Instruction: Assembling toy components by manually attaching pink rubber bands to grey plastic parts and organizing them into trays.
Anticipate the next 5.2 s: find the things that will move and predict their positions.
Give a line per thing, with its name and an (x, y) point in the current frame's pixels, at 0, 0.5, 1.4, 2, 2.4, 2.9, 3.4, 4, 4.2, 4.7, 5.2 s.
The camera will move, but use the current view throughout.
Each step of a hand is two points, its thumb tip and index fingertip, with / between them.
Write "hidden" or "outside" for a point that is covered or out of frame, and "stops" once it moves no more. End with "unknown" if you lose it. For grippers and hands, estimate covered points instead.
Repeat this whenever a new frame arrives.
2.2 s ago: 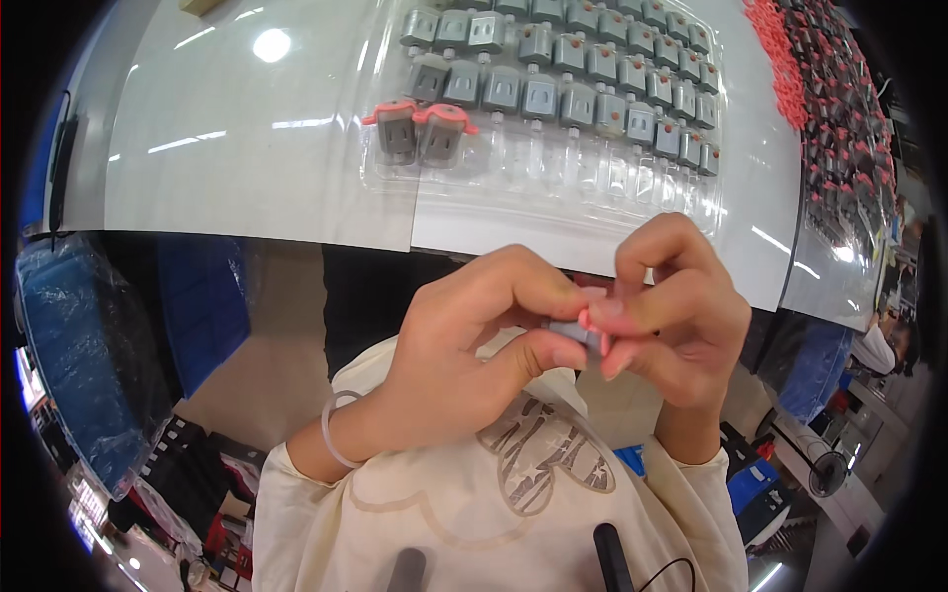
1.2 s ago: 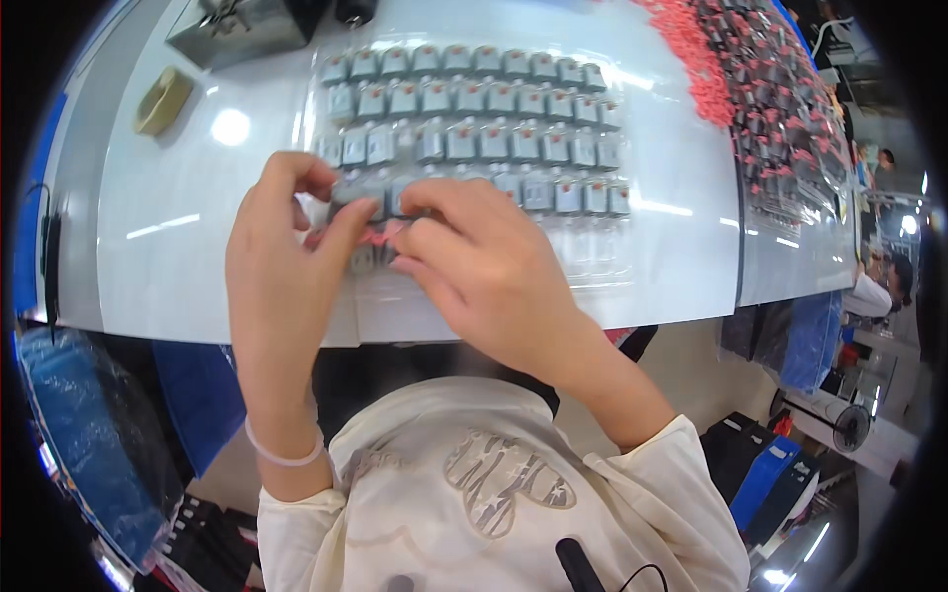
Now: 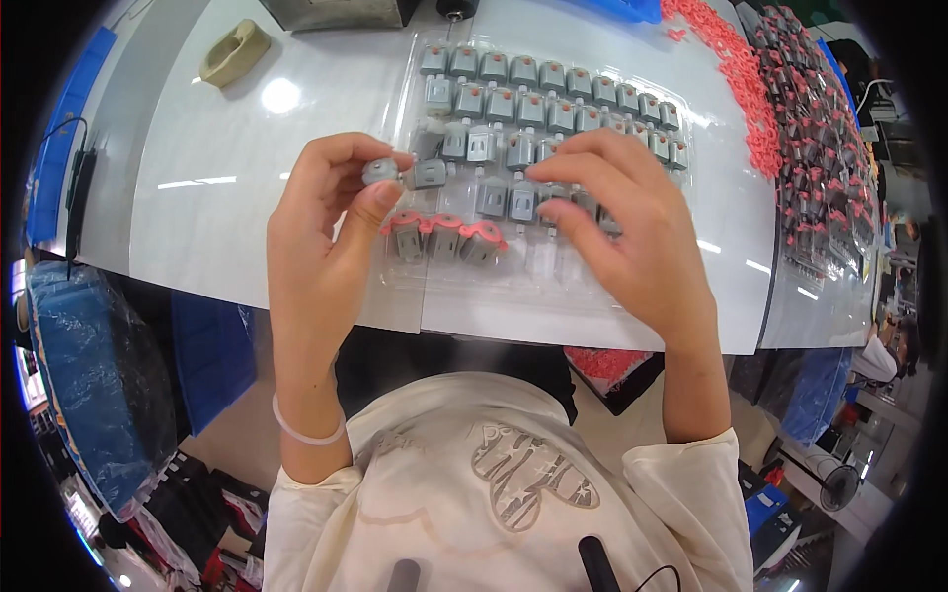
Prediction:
grey toy motor: (381, 175) (318, 223) (416, 345) (488, 362) (500, 385) (492, 407) (498, 408) (554, 268) (513, 259) (510, 247) (505, 254)
pink rubber motor cap: hidden hidden hidden (594, 291) (526, 392) (512, 407) (520, 413) (575, 254) (524, 235) (518, 231) (509, 235)
grey toy motor: (428, 175) (428, 175) (428, 175) (428, 175) (428, 175) (428, 175) (428, 175) (428, 175) (428, 175) (407, 157) (376, 312)
left hand: (392, 179)/(385, 154) (324, 229)/(311, 186) (408, 370)/(422, 305) (477, 394)/(479, 328) (503, 413)/(504, 351) (510, 434)/(486, 378) (516, 421)/(475, 342) (428, 236)/(403, 191) (443, 175)/(393, 156) (423, 176)/(387, 133) (340, 317)/(358, 251)
right hand: (564, 210)/(552, 177) (680, 154)/(676, 121) (683, 43)/(686, 37) (616, 302)/(604, 283) (547, 416)/(542, 381) (508, 439)/(512, 403) (521, 448)/(523, 420) (563, 286)/(563, 262) (536, 254)/(544, 235) (530, 255)/(538, 228) (554, 263)/(555, 229)

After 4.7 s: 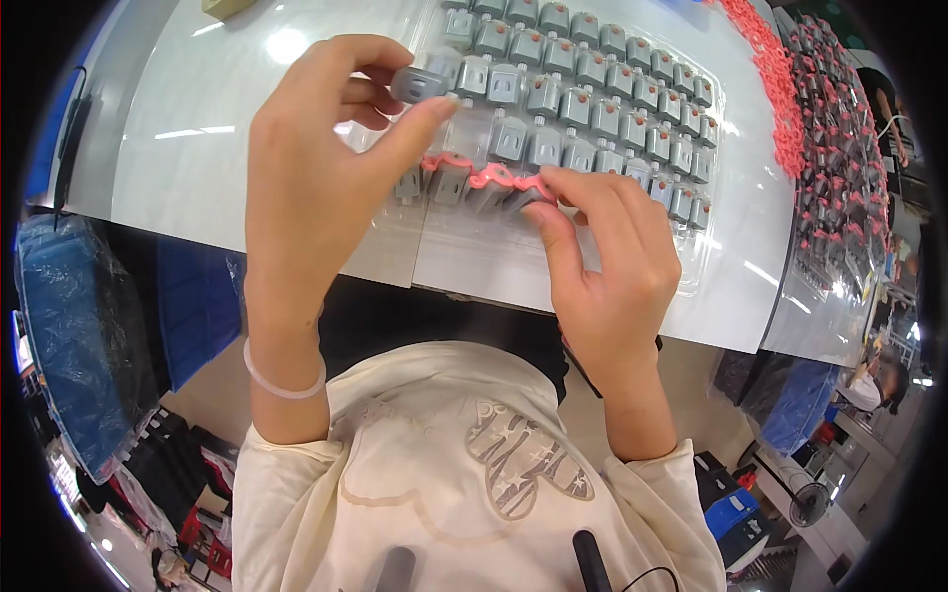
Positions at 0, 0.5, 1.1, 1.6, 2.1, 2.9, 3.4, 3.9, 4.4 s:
grey toy motor: (419, 86) (362, 256) (432, 313) (531, 310) (515, 340) (527, 355) (574, 224) (589, 214) (593, 222)
pink rubber motor cap: hidden hidden hidden (578, 310) (540, 340) (549, 352) (583, 210) (595, 190) (604, 207)
grey toy motor: (508, 139) (508, 139) (508, 139) (508, 139) (508, 139) (508, 139) (483, 147) (448, 158) (399, 177)
left hand: (434, 111)/(398, 61) (317, 257)/(349, 185) (421, 333)/(423, 267) (516, 324)/(514, 250) (521, 367)/(513, 305) (532, 386)/(512, 260) (512, 128)/(510, 99) (531, 141)/(503, 110) (402, 183)/(383, 104)
right hand: (544, 214)/(557, 183) (571, 225)/(578, 186) (781, 164)/(783, 149) (572, 331)/(576, 291) (525, 361)/(549, 311) (533, 399)/(551, 315) (585, 221)/(597, 201) (576, 236)/(584, 201) (793, 210)/(798, 193)

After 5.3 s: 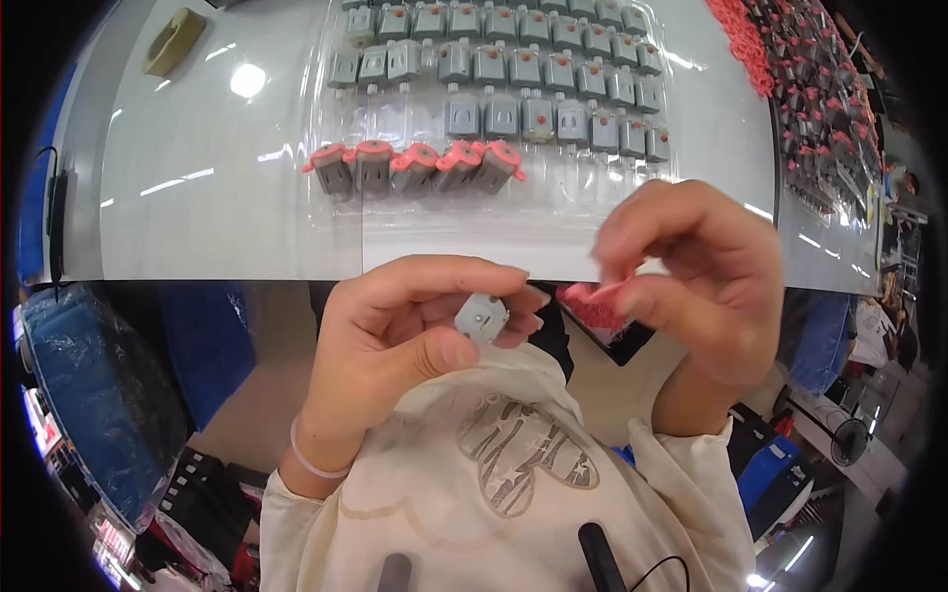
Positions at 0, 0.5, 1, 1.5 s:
grey toy motor: (481, 318) (463, 304) (464, 308) (473, 332)
pink rubber motor cap: (610, 293) (503, 303) (479, 302) (493, 329)
left hand: (489, 380)/(495, 272) (474, 343)/(471, 268) (465, 329)/(469, 270) (473, 347)/(481, 288)
right hand: (626, 293)/(623, 243) (529, 318)/(517, 297) (483, 327)/(497, 292) (486, 387)/(485, 321)

